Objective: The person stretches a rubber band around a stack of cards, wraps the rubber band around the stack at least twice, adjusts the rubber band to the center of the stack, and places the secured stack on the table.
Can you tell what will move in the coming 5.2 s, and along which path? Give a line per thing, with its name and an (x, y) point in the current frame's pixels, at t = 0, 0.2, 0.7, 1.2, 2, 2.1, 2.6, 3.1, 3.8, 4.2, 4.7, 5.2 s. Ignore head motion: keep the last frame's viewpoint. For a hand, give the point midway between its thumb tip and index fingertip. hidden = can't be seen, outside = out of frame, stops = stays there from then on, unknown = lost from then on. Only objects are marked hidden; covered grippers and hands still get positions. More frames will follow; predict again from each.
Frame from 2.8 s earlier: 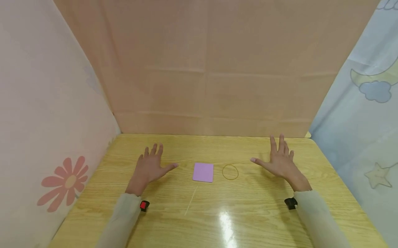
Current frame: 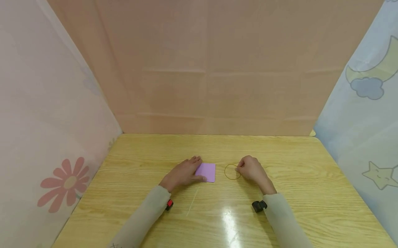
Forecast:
yellow-brown rubber band: (232, 172) (232, 172) (232, 172) (231, 172) (232, 172) (232, 172) (232, 172) (232, 172) (230, 171) (232, 164) (226, 163) (223, 161)
right hand: (241, 171) (240, 172) (240, 172) (240, 172) (240, 172) (240, 171) (245, 170) (246, 172) (239, 168) (236, 162) (230, 160) (225, 159)

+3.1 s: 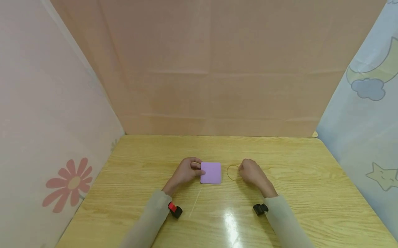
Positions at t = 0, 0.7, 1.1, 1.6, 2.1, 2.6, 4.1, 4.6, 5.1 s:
stack of pink square cards: (211, 173) (212, 172) (213, 173) (212, 173) (213, 173) (211, 169) (205, 159) (203, 156) (201, 153)
yellow-brown rubber band: (234, 172) (232, 171) (234, 165) (229, 163) (226, 161) (221, 163) (212, 156) (210, 153) (207, 150)
left hand: (206, 170) (207, 172) (207, 172) (206, 172) (207, 172) (206, 168) (199, 161) (197, 158) (194, 155)
right hand: (248, 172) (241, 168) (238, 163) (233, 160) (228, 159) (225, 163) (219, 170) (220, 172) (222, 176)

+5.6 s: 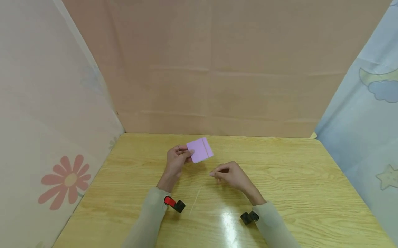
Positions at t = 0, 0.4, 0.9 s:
right hand: (214, 178) (214, 158) (221, 156)

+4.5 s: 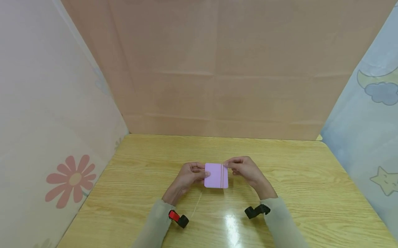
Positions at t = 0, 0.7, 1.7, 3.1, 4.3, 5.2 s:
right hand: (228, 166) (228, 167) (228, 170) (225, 169) (220, 169) (217, 170)

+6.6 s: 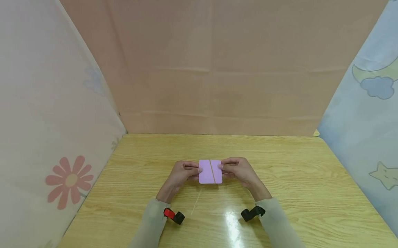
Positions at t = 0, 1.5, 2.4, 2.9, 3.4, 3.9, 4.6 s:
stack of pink square cards: (210, 172) (218, 161) (218, 162) (220, 163) (220, 163) (220, 165) (217, 169)
yellow-brown rubber band: (213, 172) (220, 161) (220, 162) (220, 163) (220, 163) (220, 165) (217, 169)
left hand: (204, 171) (230, 176) (226, 176) (225, 176) (224, 176) (213, 168) (210, 167)
right hand: (223, 167) (232, 158) (233, 160) (235, 160) (235, 160) (234, 162) (231, 165)

